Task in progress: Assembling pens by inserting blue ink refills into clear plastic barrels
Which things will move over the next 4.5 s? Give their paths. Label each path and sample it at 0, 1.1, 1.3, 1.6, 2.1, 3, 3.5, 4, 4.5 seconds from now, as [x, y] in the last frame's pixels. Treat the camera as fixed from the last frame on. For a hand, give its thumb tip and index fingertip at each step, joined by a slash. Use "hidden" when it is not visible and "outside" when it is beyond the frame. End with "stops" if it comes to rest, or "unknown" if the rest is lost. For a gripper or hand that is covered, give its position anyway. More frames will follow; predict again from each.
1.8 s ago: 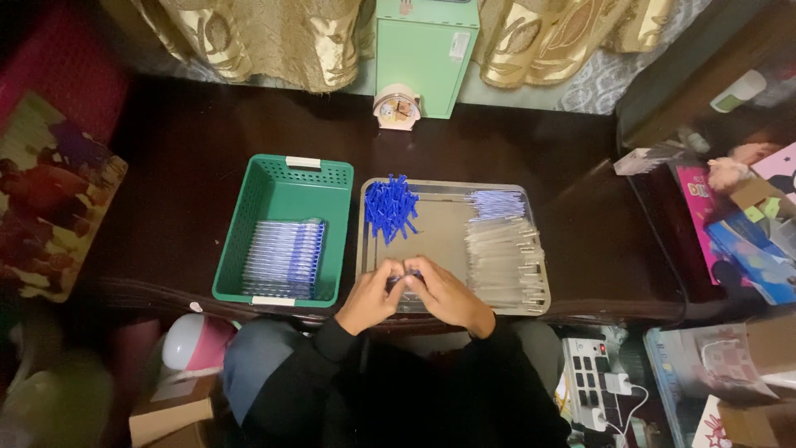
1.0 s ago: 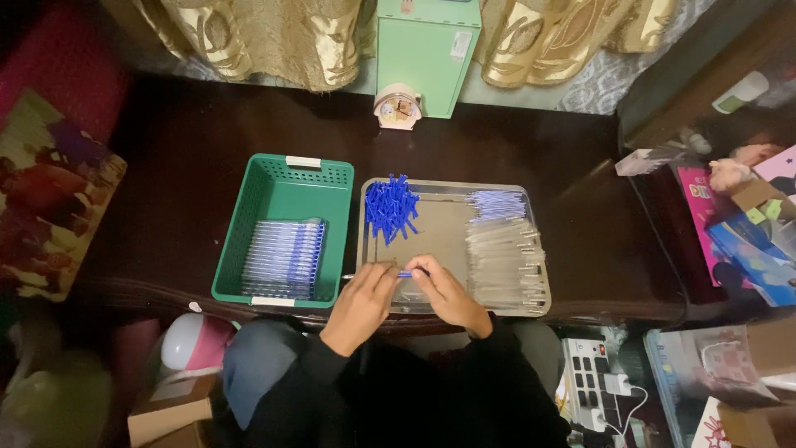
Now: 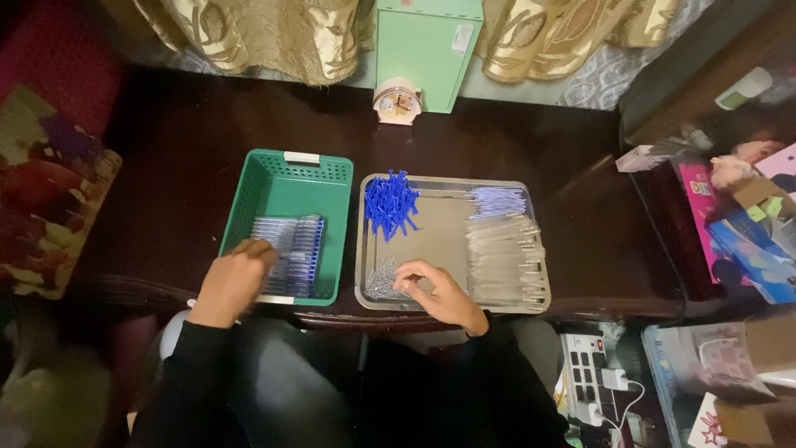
clear pen with blue top: [279, 263] [282, 281] [282, 282] [282, 282] [282, 282] hidden hidden hidden hidden
left hand: [265, 264]/[272, 262] [275, 283]/[268, 282] [278, 281]/[269, 282] [278, 280]/[271, 280] [274, 282]/[268, 282] [308, 258]/[306, 260] [481, 263]/[471, 268] [494, 267]/[488, 274] [447, 266]/[446, 264]
right hand: [403, 283]/[394, 272] [402, 285]/[396, 279] [401, 285]/[395, 280] [401, 286]/[395, 280] [401, 285]/[396, 281] [429, 260]/[426, 252] [471, 261]/[469, 255] [458, 264]/[456, 257] [459, 265]/[457, 258]

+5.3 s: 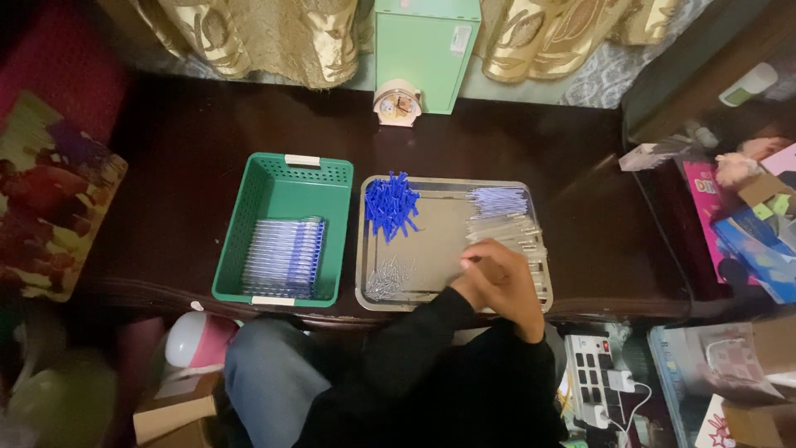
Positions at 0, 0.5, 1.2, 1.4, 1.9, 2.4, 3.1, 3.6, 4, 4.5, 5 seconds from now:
clear plastic pen barrel: hidden [416, 231] [394, 268] stops
left hand: [493, 267]/[499, 254] [414, 244]/[425, 223] [407, 268]/[411, 258] [404, 263]/[408, 257] [403, 265]/[406, 257] [401, 265]/[404, 257] [397, 262]/[405, 252] [401, 266]/[409, 255] [400, 266]/[409, 256] [402, 265]/[408, 252] [403, 267]/[404, 250]
right hand: [461, 262]/[459, 255] [445, 275]/[440, 270] [411, 292]/[411, 274] [407, 293]/[409, 276] [409, 276]/[415, 273] [411, 277]/[413, 273] [420, 255]/[408, 246] [419, 257]/[411, 253] [432, 245]/[420, 244] [416, 258]/[414, 253] [411, 262]/[405, 255]

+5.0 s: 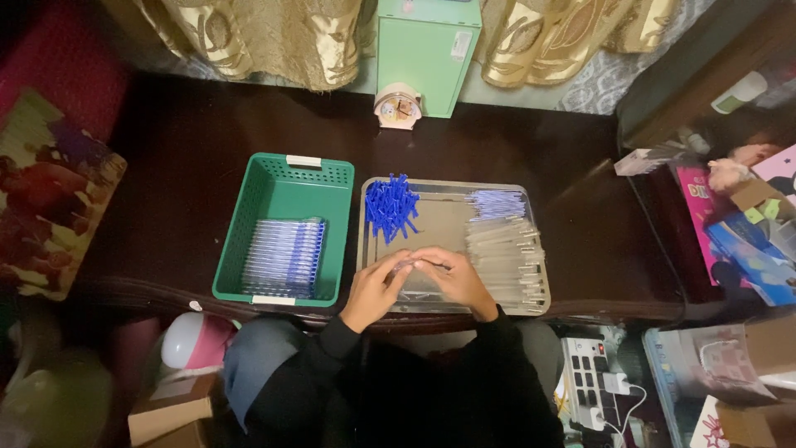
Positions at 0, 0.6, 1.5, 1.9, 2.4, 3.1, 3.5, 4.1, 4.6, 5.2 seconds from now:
blue ink refill: hidden hidden hidden hidden [490, 192] [449, 241] [440, 257] [428, 261] hidden hidden
left hand: [407, 268]/[408, 251] [411, 268]/[415, 261] [411, 270]/[414, 266] [412, 271]/[414, 267] [411, 269]/[413, 265] [403, 264]/[406, 255] [407, 266]/[411, 259] stops
right hand: [415, 263]/[409, 256] [491, 198]/[486, 192] [501, 198]/[504, 198] [499, 199]/[504, 199] [496, 199]/[499, 195] [457, 246]/[447, 238] [442, 263]/[437, 260] [434, 268]/[425, 257] [438, 263]/[426, 246] [433, 221]/[435, 215]

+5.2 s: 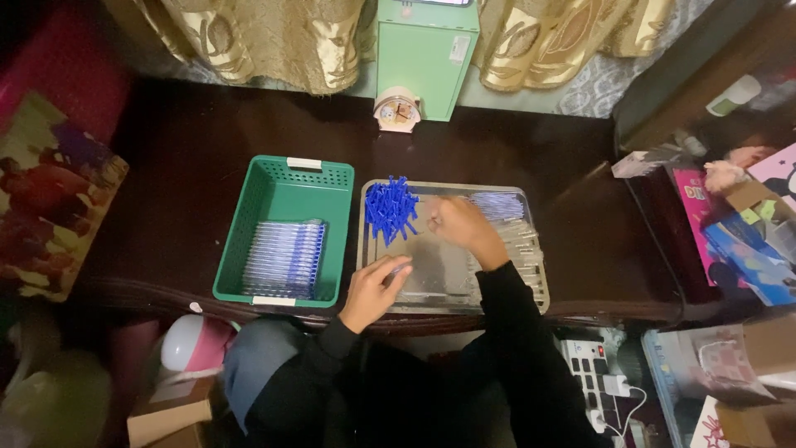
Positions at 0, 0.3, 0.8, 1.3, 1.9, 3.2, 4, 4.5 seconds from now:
blue plastic pen top with clip: hidden hidden hidden hidden hidden [422, 201] [421, 248] [419, 254]
right hand: [433, 223]/[435, 217] [428, 219]/[425, 204] [418, 217]/[421, 207] [410, 205]/[409, 192] [402, 199]/[412, 197] [427, 200]/[424, 196] [434, 242]/[437, 237] [422, 253]/[425, 247]

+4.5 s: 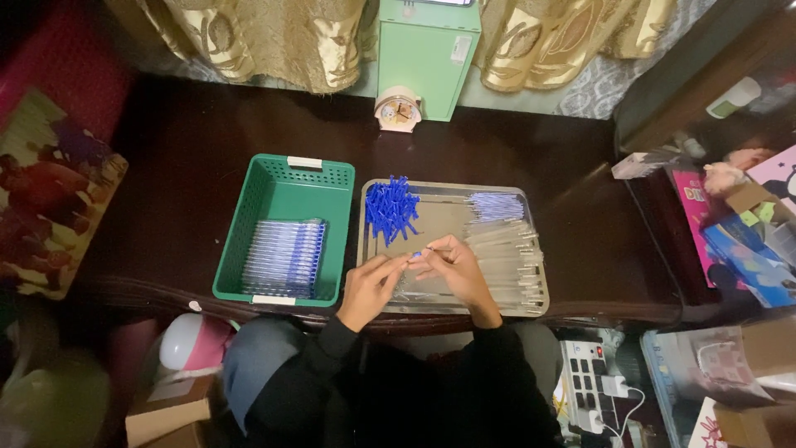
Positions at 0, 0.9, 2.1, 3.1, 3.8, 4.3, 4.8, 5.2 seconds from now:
clear plastic pen barrel: [387, 273] [385, 273] [382, 279] [283, 261] [283, 282] stops
blue plastic pen top with clip: [419, 254] [402, 265] [402, 271] [308, 261] [303, 282] stops
left hand: [401, 264]/[410, 257] [404, 271]/[402, 262] [400, 277]/[396, 269] [273, 266]/[275, 270] [280, 288]/[268, 287] stops
right hand: [422, 252]/[425, 247] [417, 261]/[420, 255] [414, 269]/[411, 268] [407, 274]/[400, 265] stops

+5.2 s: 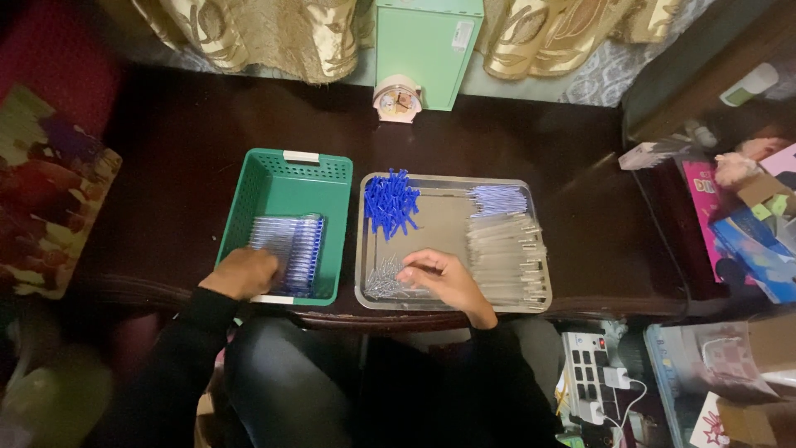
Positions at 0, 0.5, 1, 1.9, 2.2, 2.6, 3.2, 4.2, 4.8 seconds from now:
left hand: [272, 281]/[265, 282] [296, 286]/[287, 279] [295, 289]/[286, 283] [287, 285]/[279, 284] [288, 286]/[282, 283] [287, 284]/[282, 283] [289, 280]/[282, 285] [288, 283]/[280, 285] [289, 281]/[281, 278]

